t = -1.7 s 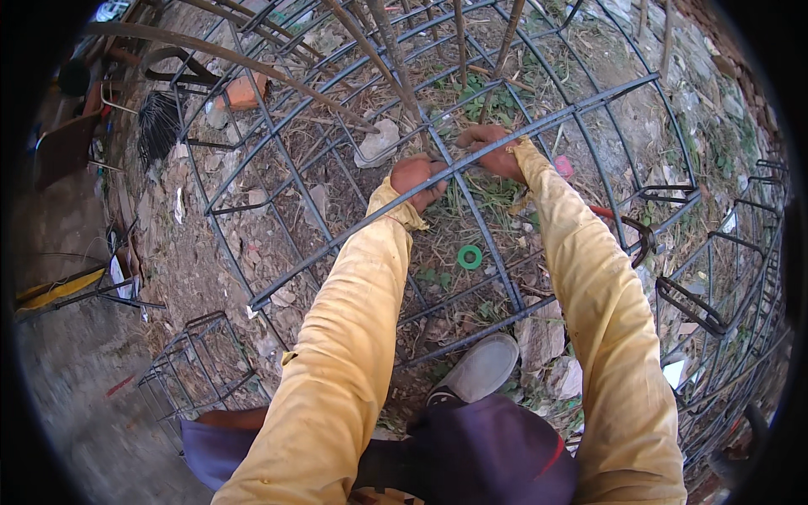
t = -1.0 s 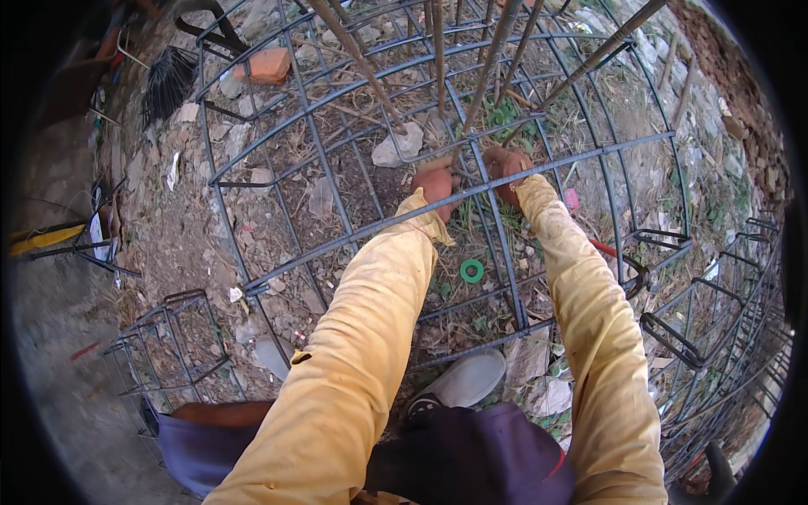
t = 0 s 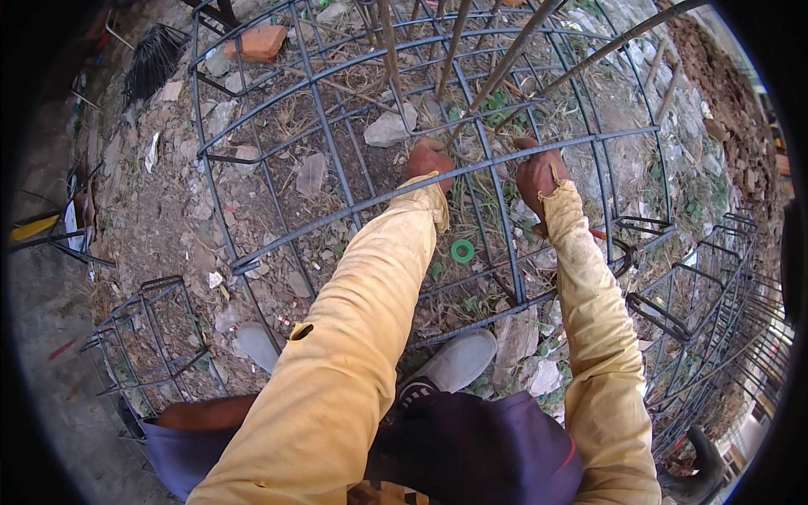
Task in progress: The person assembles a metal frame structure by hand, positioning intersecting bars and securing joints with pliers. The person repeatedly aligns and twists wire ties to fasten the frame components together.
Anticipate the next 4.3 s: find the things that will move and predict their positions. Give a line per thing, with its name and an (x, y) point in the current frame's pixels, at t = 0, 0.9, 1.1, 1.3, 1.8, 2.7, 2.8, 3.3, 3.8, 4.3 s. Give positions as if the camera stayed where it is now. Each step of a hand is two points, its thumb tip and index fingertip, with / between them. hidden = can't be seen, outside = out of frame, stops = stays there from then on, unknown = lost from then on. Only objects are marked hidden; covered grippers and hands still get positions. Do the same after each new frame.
thin binding wire tie: (452, 148) (473, 181) (478, 185) (477, 186) (470, 171) (477, 172) (477, 170) (465, 161) stops
left hand: (441, 154)/(438, 147) (471, 165)/(466, 170) (477, 166)/(469, 171) (475, 165)/(466, 174) (450, 163)/(442, 154) (459, 183)/(456, 181) (452, 187)/(451, 183) (450, 159)/(454, 158) (445, 158)/(445, 162) (442, 167)/(438, 169)
right hand: (526, 172)/(520, 161) (498, 198)/(494, 172) (498, 204)/(492, 177) (488, 209)/(483, 186) (492, 187)/(486, 179) (490, 180)/(482, 178) (489, 179)/(482, 178) (483, 175)/(481, 173) (487, 181)/(489, 177) (482, 178)/(485, 177)

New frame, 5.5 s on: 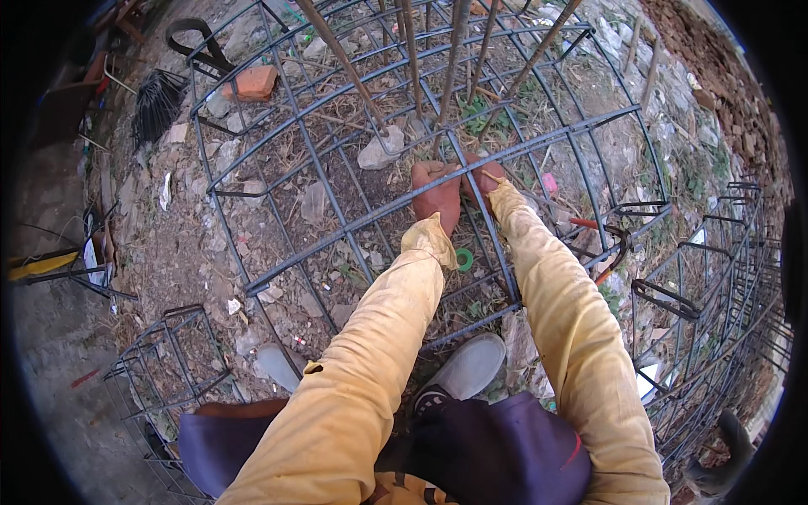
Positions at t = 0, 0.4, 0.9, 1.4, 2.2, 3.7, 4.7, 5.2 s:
left hand: (449, 168)/(442, 172) (442, 172)/(444, 176) (447, 170)/(448, 176) (462, 169)/(460, 167) (449, 198)/(446, 197) (441, 168)/(448, 161) stops
right hand: (451, 171)/(446, 166) (456, 165)/(460, 161) (463, 164)/(465, 164) (477, 164)/(470, 159) (453, 171)/(447, 165) (465, 168)/(457, 165) (444, 164)/(445, 159) (456, 170)/(464, 167)

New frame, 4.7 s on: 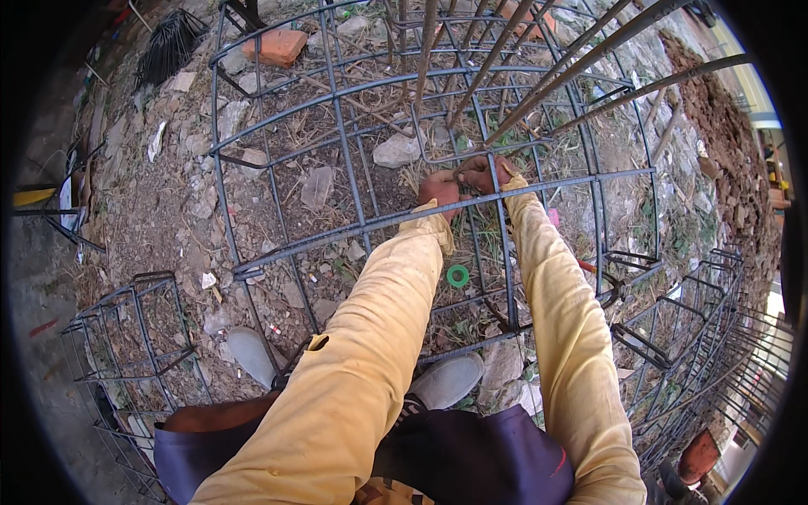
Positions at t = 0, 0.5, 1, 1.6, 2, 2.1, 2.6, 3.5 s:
thin binding wire tie: (454, 175) (455, 177) (464, 182) (466, 186) (469, 187) (465, 188) (461, 184) (457, 178)
left hand: (451, 181)/(459, 175) (452, 184)/(461, 179) (456, 188)/(463, 181) (464, 193)/(464, 181) (469, 189)/(468, 180) (467, 190)/(467, 181) (461, 187)/(462, 182) (457, 187)/(459, 175)
right hand: (459, 178)/(460, 173) (470, 187)/(478, 186) (469, 180)/(470, 175) (484, 182)/(489, 184) (489, 185)/(489, 179) (486, 190)/(486, 185) (470, 170)/(472, 170) (624, 312)/(653, 299)

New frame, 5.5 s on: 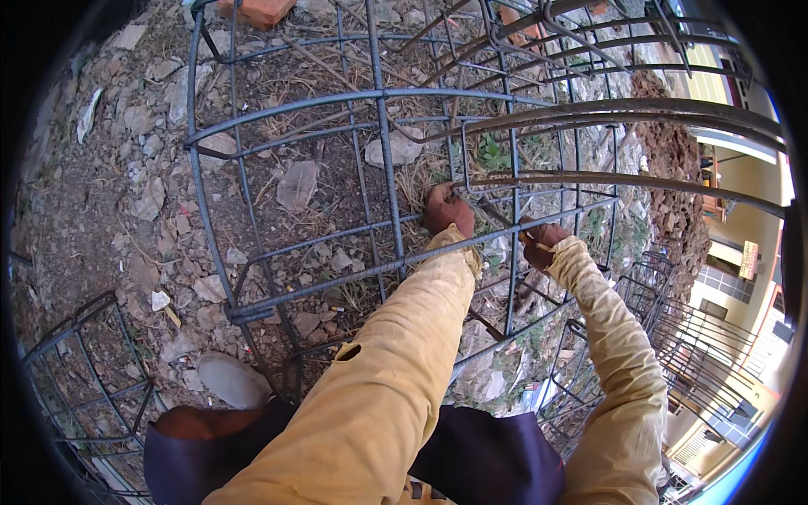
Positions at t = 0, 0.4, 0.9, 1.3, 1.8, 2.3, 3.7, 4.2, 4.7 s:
red-handled pincer pliers: (515, 230) (518, 231) (588, 230) (556, 215) (530, 258) (513, 218) (497, 224) (507, 222) (509, 228)
left hand: (452, 200)/(451, 188) (456, 199)/(457, 187) (453, 198)/(453, 190) (457, 202)/(457, 190) (457, 193)/(456, 185) (443, 183)/(447, 192) (443, 181)/(450, 189) (444, 192)/(446, 186) (452, 190)/(451, 188)
right hand: (524, 241)/(521, 230) (521, 252)/(519, 232) (611, 269)/(602, 238) (566, 225)/(564, 220) (538, 279)/(531, 257) (514, 244)/(508, 230) (506, 254)/(513, 259) (514, 249)/(516, 246) (521, 262)/(522, 260)

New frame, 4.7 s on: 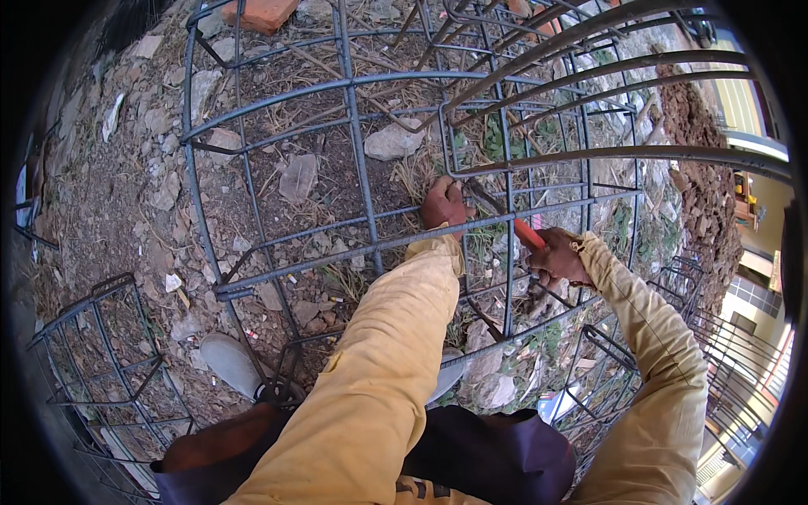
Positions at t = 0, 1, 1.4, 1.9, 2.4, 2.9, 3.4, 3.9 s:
left hand: (458, 183)/(459, 182) (457, 185)/(458, 179) (459, 185)/(462, 180) (457, 184)/(459, 180) (452, 184)/(455, 180) (446, 194)/(438, 178) (498, 216)/(502, 212) (483, 217)/(487, 218)
right hand: (527, 259)/(531, 258) (534, 237)/(533, 245) (537, 242)/(541, 249) (531, 240)/(522, 224) (542, 246)/(547, 212) (538, 221)/(543, 250) (531, 253)/(529, 243) (546, 218)/(525, 222)

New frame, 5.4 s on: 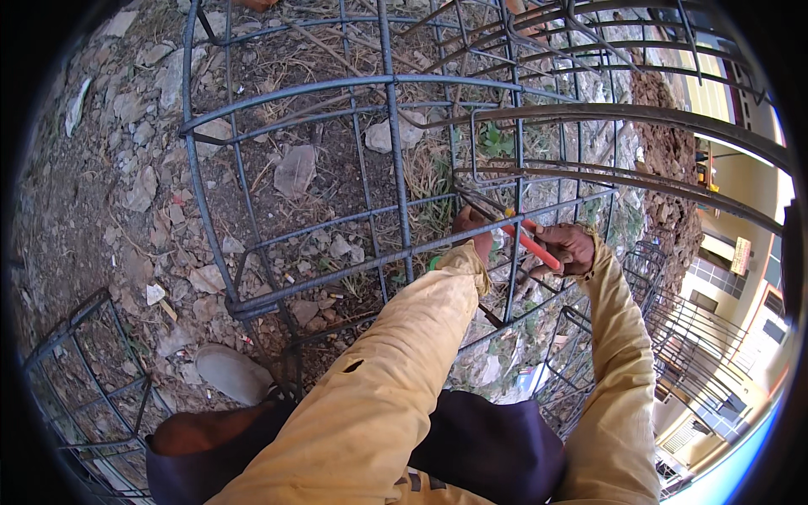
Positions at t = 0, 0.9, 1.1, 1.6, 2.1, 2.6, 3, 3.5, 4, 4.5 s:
left hand: (484, 202)/(493, 213) (484, 197)/(484, 222) (481, 197)/(486, 223) (484, 198)/(490, 224) (475, 189)/(490, 207) (479, 184)/(499, 212) (472, 183)/(486, 205) (480, 204)/(486, 218) (479, 208)/(484, 216) (503, 196)/(534, 215)
right hand: (539, 225)/(537, 243) (544, 233)/(526, 234) (544, 229)/(523, 221) (551, 224)/(529, 214) (534, 218)/(544, 234) (529, 258)/(559, 223) (532, 228)/(543, 221) (525, 267)/(524, 263) (519, 241)/(533, 242) (524, 251)/(520, 243)

